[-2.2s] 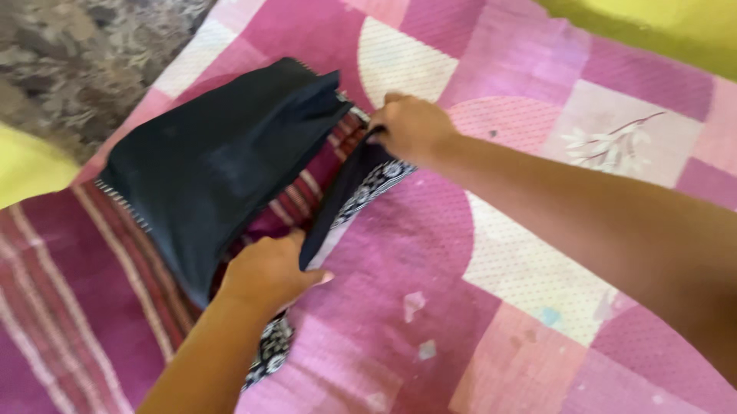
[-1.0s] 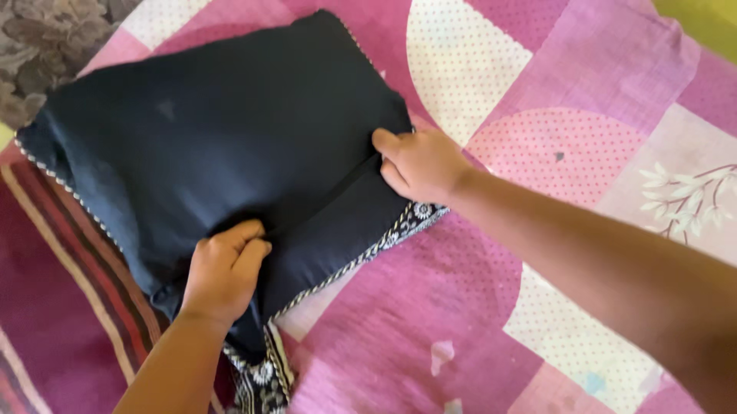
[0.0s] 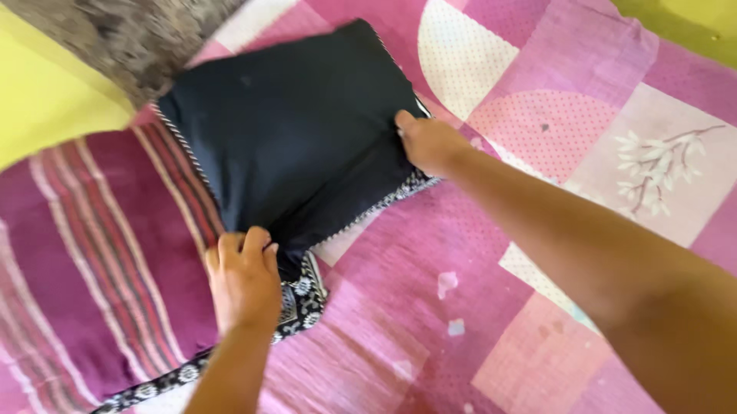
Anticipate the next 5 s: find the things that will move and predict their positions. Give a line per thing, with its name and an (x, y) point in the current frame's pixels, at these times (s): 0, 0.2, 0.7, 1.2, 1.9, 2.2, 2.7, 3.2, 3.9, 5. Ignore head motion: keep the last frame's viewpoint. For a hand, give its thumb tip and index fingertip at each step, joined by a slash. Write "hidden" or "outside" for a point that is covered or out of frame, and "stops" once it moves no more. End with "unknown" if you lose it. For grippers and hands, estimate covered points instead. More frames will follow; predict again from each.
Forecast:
cushion in black-and-white patterned cover: (294, 138) (345, 142) (392, 156) (399, 151) (397, 171) (397, 178) (401, 171) (387, 169) (400, 169) (406, 166)
left hand: (271, 247)/(266, 240) (276, 231)/(271, 229) (372, 252)/(358, 251) (339, 237)/(337, 234) (337, 260)/(344, 273) (371, 273)/(350, 295) (422, 218)/(401, 220) (483, 176)/(469, 168) (497, 162)/(496, 166) (395, 257)/(372, 255)
right hand: (405, 136)/(407, 130) (445, 143)/(444, 134) (526, 155)/(503, 141) (513, 146)/(516, 137) (499, 140)/(499, 140) (504, 152)/(511, 150) (513, 141)/(515, 141) (522, 140)/(513, 146) (522, 126)/(513, 129) (520, 126)/(527, 123)

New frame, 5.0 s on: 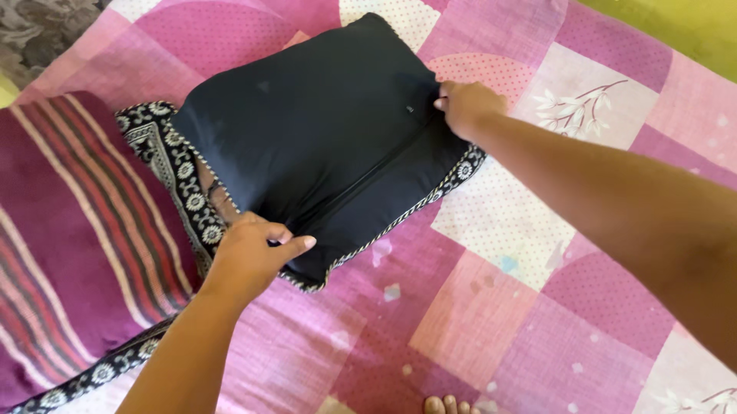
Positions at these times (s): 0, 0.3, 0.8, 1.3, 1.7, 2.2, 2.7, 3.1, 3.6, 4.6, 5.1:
cushion in black-and-white patterned cover: (322, 144) (314, 139) (318, 140) (317, 152) (315, 159) (309, 146) (304, 150) (324, 123) outside (323, 107) (332, 121)
left hand: (312, 239)/(290, 239) (282, 236)/(277, 254) (276, 244)/(264, 266) (235, 248)/(242, 255) (229, 237)/(228, 245) (254, 244)/(195, 227) (242, 234)/(230, 242) (238, 158)/(242, 157) (235, 118)/(254, 143) (260, 206)/(244, 189) (259, 191)/(269, 205)
right hand: (437, 100)/(444, 97) (443, 97)/(447, 99) (436, 110)/(442, 105) (433, 119)/(439, 118) (429, 90)/(431, 92) (419, 110)/(425, 110) (414, 101)/(429, 96) (323, 246)/(306, 152) outside (449, 95)/(448, 113) (437, 116)/(434, 121)

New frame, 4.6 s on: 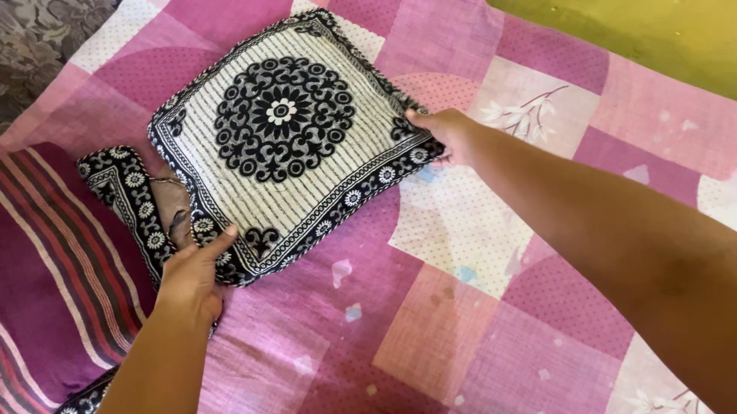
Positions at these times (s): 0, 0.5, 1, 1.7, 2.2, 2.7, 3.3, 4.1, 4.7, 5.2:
cushion in black-and-white patterned cover: (286, 132) (294, 144) (232, 87) outside stops
maroon striped cushion: (52, 282) (52, 282) (52, 282) (52, 282) (52, 282) (17, 298) (86, 285) (362, 130) (376, 119) (376, 119)
black-and-white patterned cushion cover: (136, 219) (136, 219) (136, 219) (136, 219) (136, 219) (136, 219) (136, 219) (136, 219) outside (1, 230)
left hand: (234, 230)/(220, 215) (232, 216)/(247, 228) (240, 164)/(232, 148) (180, 181)/(114, 134) (192, 195)/(145, 157) (6, 248)/outside outside (209, 360)/(189, 270) (144, 263)/(124, 245) outside
right hand: (411, 110)/(415, 127) (401, 131)/(401, 136) (376, 96)/(377, 49) (198, 160)/(203, 102) (208, 162)/(208, 125) (188, 140)/(200, 114) (152, 199)/(174, 153) (332, 109)/(343, 37) (176, 281)/(131, 220) (163, 114)/(151, 87)

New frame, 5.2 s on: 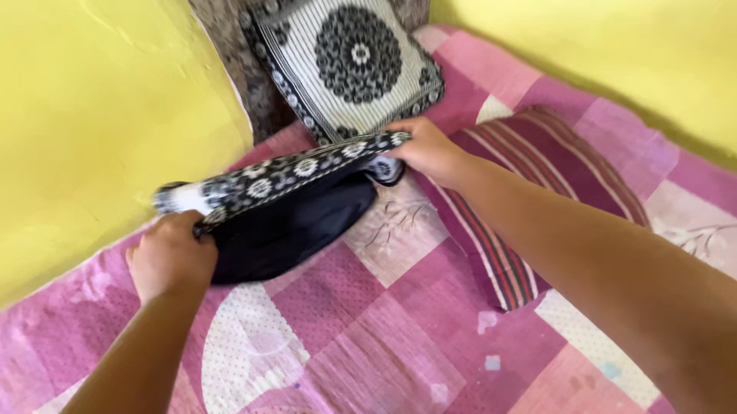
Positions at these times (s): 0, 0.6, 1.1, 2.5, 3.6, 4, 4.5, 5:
black-and-white patterned cushion cover: (288, 207) (375, 238) (393, 200) (302, 201) (269, 210) (274, 211) (311, 202) (319, 199)
left hand: (204, 240)/(199, 219) (336, 163)/(321, 147) (319, 249)/(302, 235) (331, 300)/(278, 251) (325, 319)/(260, 259) (326, 322)/(265, 257) (279, 305)/(275, 266) (263, 280)/(257, 273)
right hand: (384, 159)/(379, 140) (415, 211)/(400, 134) (415, 111)/(407, 111) (330, 255)/(312, 227) (311, 255)/(292, 222) (316, 266)/(297, 224) (415, 250)/(387, 226) (411, 192)/(405, 186)

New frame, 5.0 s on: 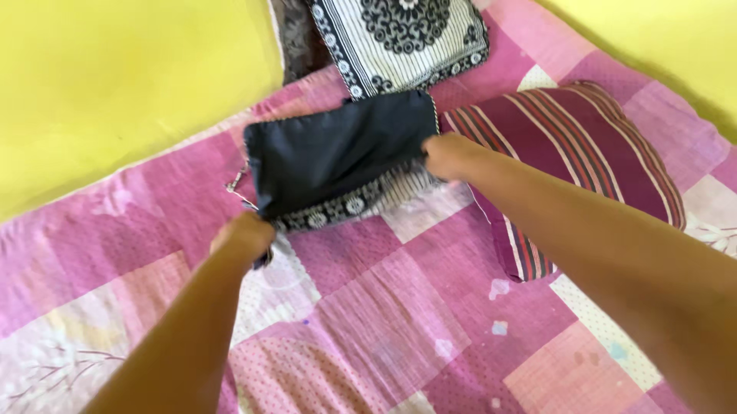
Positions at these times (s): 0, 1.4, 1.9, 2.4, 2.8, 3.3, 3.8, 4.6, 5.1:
maroon striped cushion: (564, 167) (564, 167) (547, 179) (511, 196) (404, 256) (391, 265) (384, 267) (366, 280) (389, 255)
black-and-white patterned cushion cover: (340, 155) (280, 185) (269, 186) (280, 177) (261, 170) (253, 164) (252, 149) (274, 154) (282, 151)
left hand: (275, 228)/(269, 221) (359, 246)/(345, 217) (362, 267)/(350, 224) (282, 263)/(277, 235) (270, 224)/(266, 215) (276, 230)/(281, 199) (290, 170)/(286, 176) (235, 235)/(232, 219) (244, 230)/(238, 224)
right hand: (432, 161)/(426, 156) (438, 181)/(463, 126) (463, 159)/(465, 123) (459, 158)/(449, 113) (344, 250)/(336, 205) (375, 183)/(412, 142) (380, 174)/(372, 169) (366, 177)/(392, 156) (315, 297)/(280, 258)

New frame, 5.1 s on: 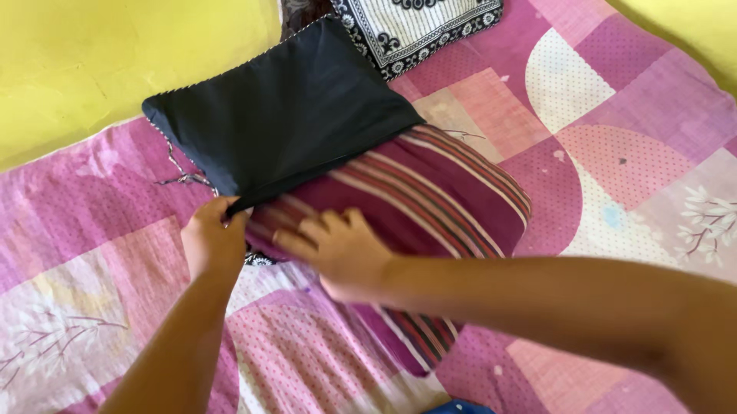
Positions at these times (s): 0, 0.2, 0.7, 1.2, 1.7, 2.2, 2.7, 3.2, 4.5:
maroon striped cushion: (397, 230) (396, 221) (377, 216) (370, 231) (393, 183) (348, 200) (342, 196) (319, 203) (348, 197)
black-and-white patterned cushion cover: (282, 121) (284, 113) (284, 124) (275, 122) (274, 109) (261, 119) (276, 114) (275, 119) (267, 149)
left hand: (246, 206)/(240, 199) (239, 176)/(233, 173) (265, 229)/(259, 219) (351, 166)/(346, 134) (355, 78)/(360, 64) (261, 216)/(257, 180) (233, 224)/(234, 229) (232, 270)/(224, 257) (367, 244)/(368, 198)
right hand: (321, 274)/(283, 234) (321, 190)/(305, 176) (321, 214)/(322, 192) (422, 178)/(427, 160) (393, 156)/(390, 104) (346, 240)/(346, 201) (330, 249)/(292, 230) (299, 240)/(256, 216) (406, 183)/(403, 158)

